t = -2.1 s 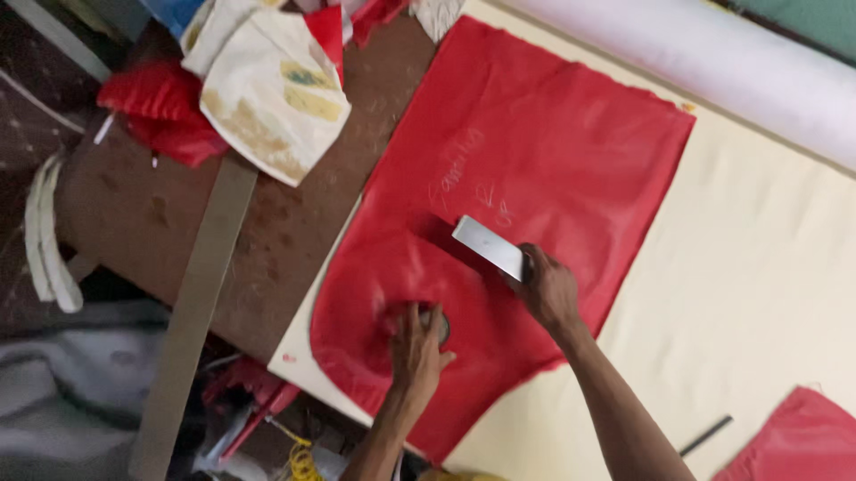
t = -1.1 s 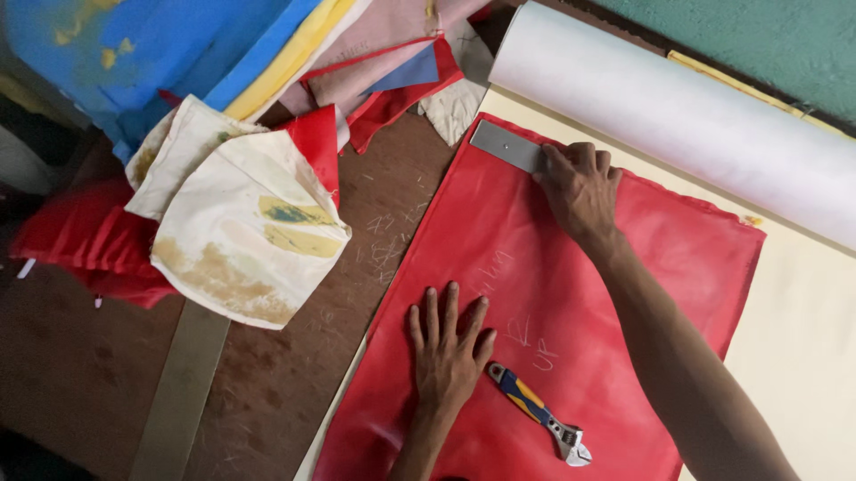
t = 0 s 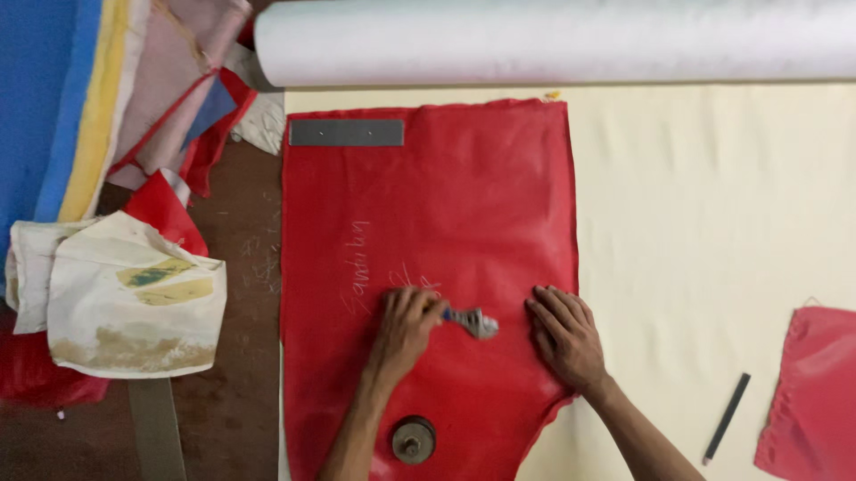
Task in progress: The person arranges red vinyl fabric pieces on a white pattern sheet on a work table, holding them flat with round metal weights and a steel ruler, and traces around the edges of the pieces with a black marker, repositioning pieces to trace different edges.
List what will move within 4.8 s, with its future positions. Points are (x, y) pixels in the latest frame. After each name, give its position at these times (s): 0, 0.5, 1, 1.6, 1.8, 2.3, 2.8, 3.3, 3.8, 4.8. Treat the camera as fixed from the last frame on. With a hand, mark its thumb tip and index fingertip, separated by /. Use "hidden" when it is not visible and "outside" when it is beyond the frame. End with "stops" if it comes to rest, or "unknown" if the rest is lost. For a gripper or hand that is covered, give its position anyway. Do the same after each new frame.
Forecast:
adjustable wrench with blue and yellow handle: (448, 315) (505, 126) (491, 125) (484, 118) (487, 117) (500, 108) stops
round metal disc weight with center stub: (412, 441) (412, 441) (412, 441) (412, 441) (412, 441) (412, 441) (430, 431) (560, 376) (565, 358) outside
round metal ball bearing: hidden hidden hidden hidden hidden hidden hidden hidden (577, 373) (559, 371)
left hand: (438, 316)/(445, 302) (495, 135)/(499, 118) (483, 133)/(485, 116) (480, 129)/(480, 110) (485, 128)/(484, 109) (429, 311)/(410, 282) (454, 436)/(426, 399) (564, 389)/(558, 350) (564, 361)/(566, 339) (379, 478)/(348, 462)
right hand: (537, 325)/(531, 299) (530, 328)/(525, 300) (527, 327)/(522, 298) (527, 327)/(522, 299) (527, 329)/(522, 300) (539, 328)/(534, 302) (568, 388)/(573, 356) (572, 404)/(583, 374) (575, 395)/(589, 363) (577, 392)/(587, 363)

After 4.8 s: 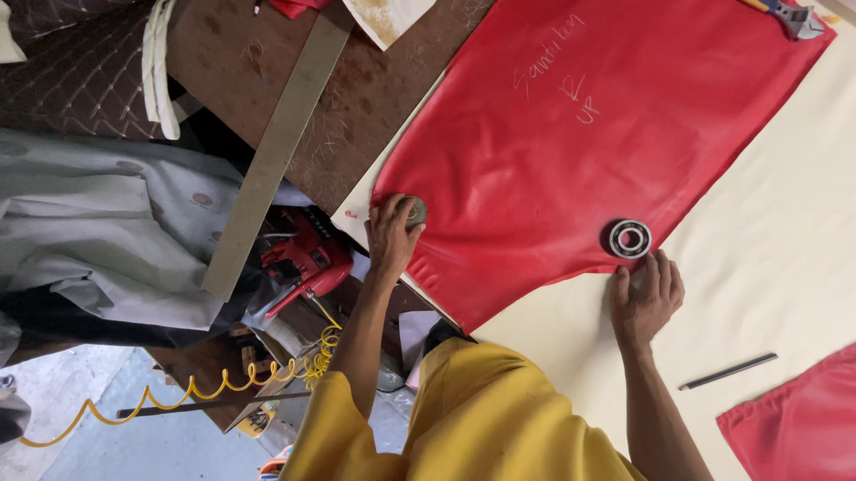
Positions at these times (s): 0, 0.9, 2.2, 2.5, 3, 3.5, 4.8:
round metal disc weight with center stub: (411, 211) (392, 210) (357, 206) (309, 220) (332, 205) (410, 219) (605, 234)
round metal ball bearing: (629, 239) (629, 239) (508, 204) (394, 198) (389, 203) (370, 198) (370, 198)
left hand: (422, 230)/(413, 199) (407, 221)/(388, 196) (358, 205)/(351, 197) (311, 214)/(306, 209) (330, 205)/(326, 197) (408, 225)/(411, 206) (455, 211)/(457, 199)
right hand: (622, 268)/(649, 253) (619, 264)/(647, 249) (493, 220)/(512, 188) (389, 220)/(389, 173) (378, 224)/(380, 175) (411, 234)/(421, 200) (587, 235)/(605, 218)

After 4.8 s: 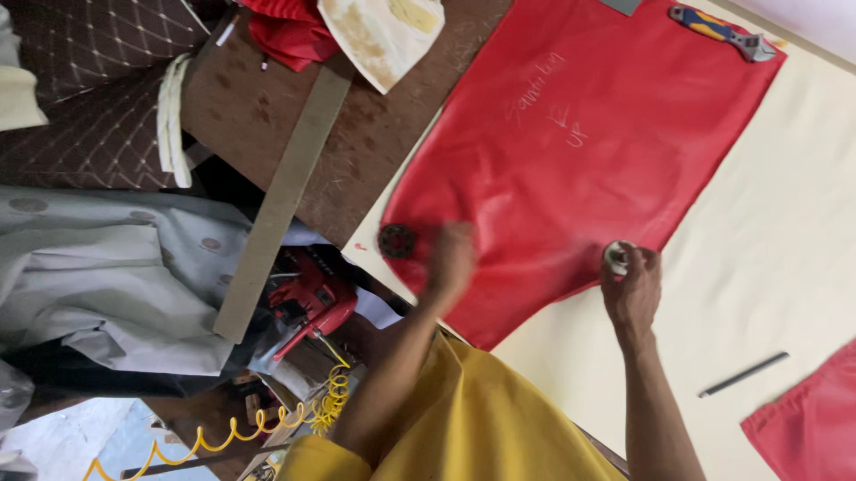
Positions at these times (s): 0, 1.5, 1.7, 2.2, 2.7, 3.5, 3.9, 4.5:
black marking pencil: (744, 374) (744, 374) (744, 374) (744, 374) (744, 374) (739, 373) (755, 379) (682, 351)
large red vinyl piece marked UP: (568, 154) (555, 162) (552, 163) (533, 161) (545, 151) stops
left hand: (470, 246)/(471, 235) (428, 119)/(422, 121) (431, 110)/(424, 116) (435, 103)/(423, 96) (542, 212)/(552, 186) (619, 278)/(657, 230) (636, 265)/(664, 217) (295, 200)/(272, 186)
right hand: (601, 260)/(616, 242) (472, 286)/(484, 257) (472, 285)/(484, 258) (470, 289)/(481, 262) (607, 376)/(630, 373) (723, 374)/(739, 373) (746, 379)/(746, 364) (666, 343)/(662, 337)

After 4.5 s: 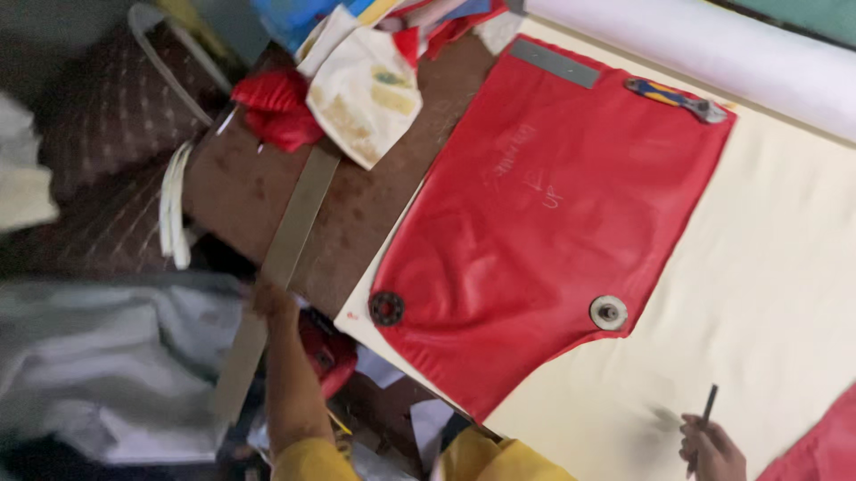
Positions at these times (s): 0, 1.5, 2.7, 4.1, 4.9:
long steel ruler: (281, 267) (245, 418) (699, 341) (695, 328) (694, 329)
black marking pencil: (704, 425) (731, 461) (787, 306) (763, 280) outside
left hand: (292, 280)/(269, 267) outside (681, 427)/(637, 390) (686, 417)/(642, 383) (767, 304)/(761, 273)
right hand: (686, 415)/(681, 407) (715, 466)/(705, 454) (752, 319)/(777, 296) (722, 296)/(763, 265) outside/(846, 197)

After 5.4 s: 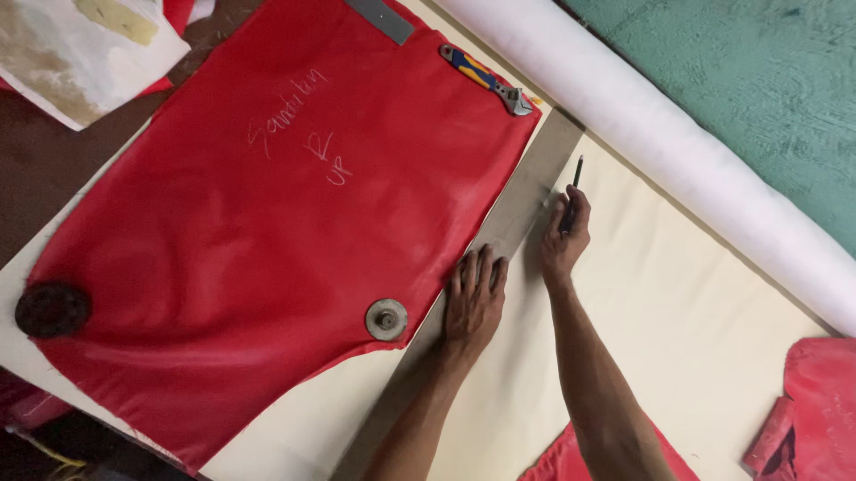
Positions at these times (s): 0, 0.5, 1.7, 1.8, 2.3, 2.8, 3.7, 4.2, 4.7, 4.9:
long steel ruler: (471, 267) (466, 270) (441, 313) (439, 321) (444, 335) (432, 352) (441, 340) (467, 401) outside outside
black marking pencil: (572, 195) (560, 188) (551, 143) (544, 161) (489, 257) (426, 364) (537, 418) outside hidden outside
left hand: (501, 280)/(503, 251) (495, 287)/(499, 259) (503, 280)/(507, 247) (505, 280)/(508, 245) (518, 274)/(503, 246) (498, 288)/(493, 256) (446, 400)/(423, 364) (405, 447)/(398, 418) outside outside
right hand: (562, 192)/(573, 178) (551, 201)/(563, 183) (545, 139)/(544, 133) (538, 157)/(538, 151) (488, 261)/(485, 253) (424, 365)/(420, 352) (534, 434)/(528, 401) outside unknown

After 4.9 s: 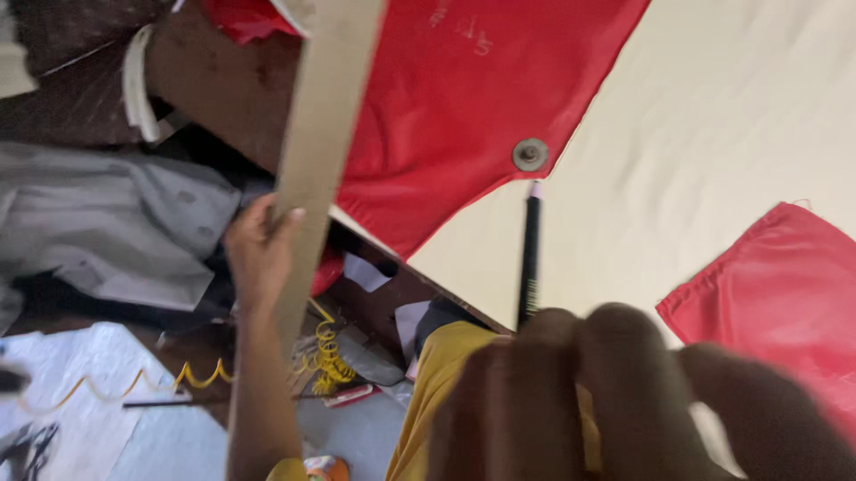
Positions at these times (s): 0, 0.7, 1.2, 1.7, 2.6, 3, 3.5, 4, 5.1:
long steel ruler: (320, 140) (179, 29) outside (259, 28) hidden hidden hidden hidden hidden
black marking pencil: (530, 287) (475, 189) (501, 268) (512, 255) (520, 237) stops
left hand: (300, 212)/(294, 196) (198, 110)/(198, 129) (218, 33)/(204, 44) (484, 172)/(495, 167) (494, 175)/(524, 179) (494, 179)/(522, 180) (493, 180)/(521, 181) (495, 181)/(509, 181) (481, 195)/(508, 186)
right hand: (452, 396)/(444, 357) (465, 180)/(470, 179) (495, 251)/(502, 252) (511, 239)/(517, 239) (522, 215)/(527, 220) stops

